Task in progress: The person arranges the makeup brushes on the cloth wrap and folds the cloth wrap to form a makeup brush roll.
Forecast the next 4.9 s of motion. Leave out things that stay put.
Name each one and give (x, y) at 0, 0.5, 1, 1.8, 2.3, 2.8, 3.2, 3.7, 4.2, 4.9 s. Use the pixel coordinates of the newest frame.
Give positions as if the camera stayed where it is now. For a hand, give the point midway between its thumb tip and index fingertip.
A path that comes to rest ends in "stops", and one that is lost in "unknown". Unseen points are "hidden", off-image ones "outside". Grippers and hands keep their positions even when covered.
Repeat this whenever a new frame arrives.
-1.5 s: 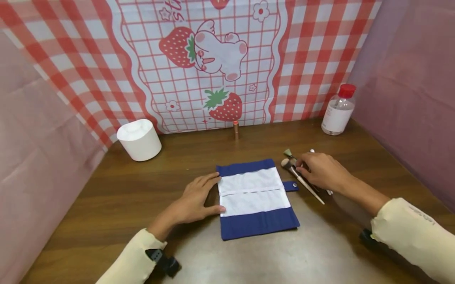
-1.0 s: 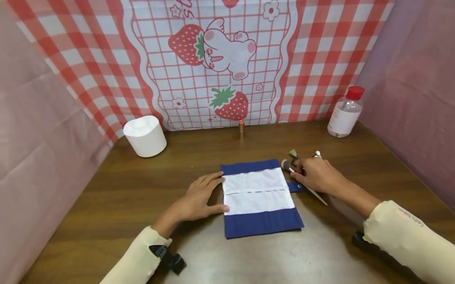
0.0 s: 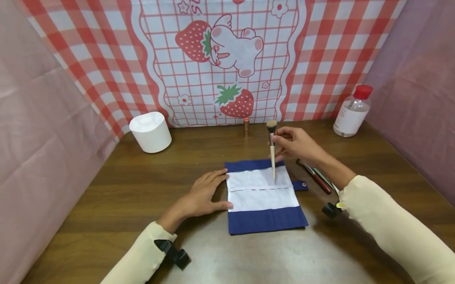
large cream-handled makeup brush: (273, 152) (249, 154) (242, 162) (238, 183) (238, 192) stops
red-handled makeup brush: (315, 177) (315, 177) (315, 177) (315, 177) (315, 177) (315, 177) (314, 176) (302, 162) (274, 155) (253, 165)
right hand: (271, 139) (251, 139) (244, 149) (237, 167) (236, 171) (295, 155) (307, 170) (300, 156) (272, 141) (254, 152)

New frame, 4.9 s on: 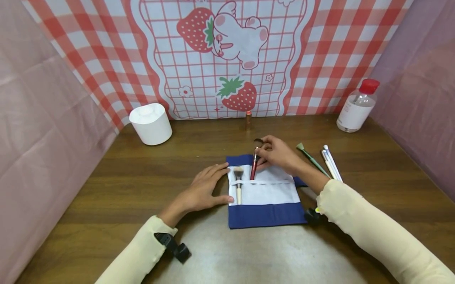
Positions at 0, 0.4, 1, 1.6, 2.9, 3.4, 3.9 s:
red-handled makeup brush: (255, 160) (253, 172) (254, 186) stops
green makeup brush: (316, 163) (316, 163) (316, 163) hidden (294, 146) (276, 150) (269, 157)
right hand: (256, 147) (252, 156) (252, 173) (272, 154) (292, 134) (279, 137) (272, 143)

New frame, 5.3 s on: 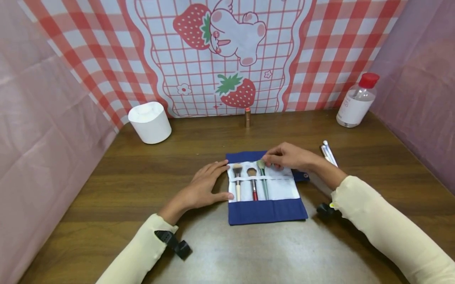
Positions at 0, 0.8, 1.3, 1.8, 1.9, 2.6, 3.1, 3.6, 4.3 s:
thin cream makeup brush: (333, 169) (333, 169) (329, 168) (312, 154) (308, 150) (282, 146) (276, 154) (273, 162) (274, 181)
right hand: (264, 160) (325, 150) (321, 158) (306, 143) (302, 138) (284, 131) (277, 138) (274, 147) (271, 164)

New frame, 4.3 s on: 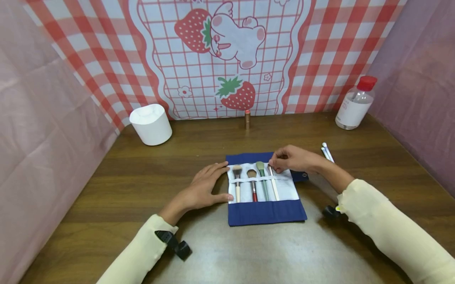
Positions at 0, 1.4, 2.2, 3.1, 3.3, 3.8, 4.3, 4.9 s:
thin lavender-white makeup brush: (328, 157) (328, 157) (332, 167) (298, 143) (289, 145) (280, 157) (278, 174) (279, 183)
right hand: (270, 165) (322, 154) (324, 154) (299, 126) (293, 128) (282, 140) (276, 156) (277, 168)

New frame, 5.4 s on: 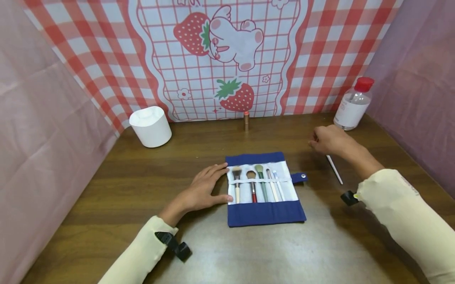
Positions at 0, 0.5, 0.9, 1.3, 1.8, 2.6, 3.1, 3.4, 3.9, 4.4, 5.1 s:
navy and white cloth brush wrap: (262, 186) (262, 186) (262, 186) (262, 186) (262, 186) (262, 186) (262, 186) (262, 186) (262, 186) (261, 183) (256, 174)
large cream-handled makeup brush: (237, 185) (237, 185) (237, 185) (237, 185) (237, 185) (237, 185) (237, 185) (237, 185) (237, 185) (240, 188) (259, 192)
red-handled makeup brush: (253, 187) (253, 187) (253, 187) (253, 187) (253, 187) (253, 187) (253, 187) (253, 187) (253, 187) (254, 183) (262, 178)
green makeup brush: (262, 183) (262, 183) (262, 183) (262, 183) (262, 183) (262, 183) (262, 183) (262, 183) (262, 183) (262, 176) (257, 170)
thin cream makeup brush: (272, 185) (272, 185) (272, 185) (272, 185) (272, 185) (272, 185) (272, 185) (272, 185) (271, 181) (269, 176) (259, 166)
thin lavender-white makeup brush: (279, 186) (279, 186) (279, 186) (279, 186) (279, 186) (279, 186) (279, 186) (279, 186) (278, 181) (276, 176) (259, 161)
thin lavender-white makeup brush: (333, 166) (330, 164) (323, 160) (310, 150) (290, 148) (287, 153) (284, 176) (284, 182) (283, 178) (282, 175) (260, 159)
right hand: (311, 145) (324, 154) (318, 149) (304, 136) (293, 134) (288, 137) (280, 161) (279, 167) (256, 182) (253, 217) (286, 197)

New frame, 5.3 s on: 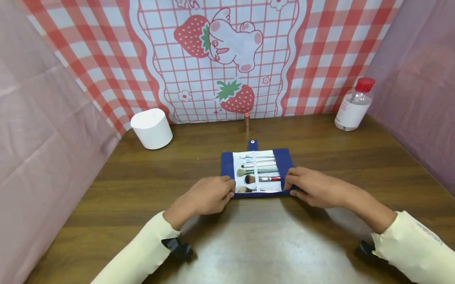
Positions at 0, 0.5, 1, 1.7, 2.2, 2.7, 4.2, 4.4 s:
navy and white cloth brush wrap: (257, 173) (258, 170) (258, 171) (258, 168) (260, 166) (259, 165) (257, 164) (256, 163)
left hand: (232, 194) (232, 182) (235, 182) (234, 179) (234, 168) (237, 173) (234, 162) (236, 166)
right hand: (288, 193) (284, 180) (284, 189) (284, 177) (283, 172) (283, 169) (281, 162) (281, 161)

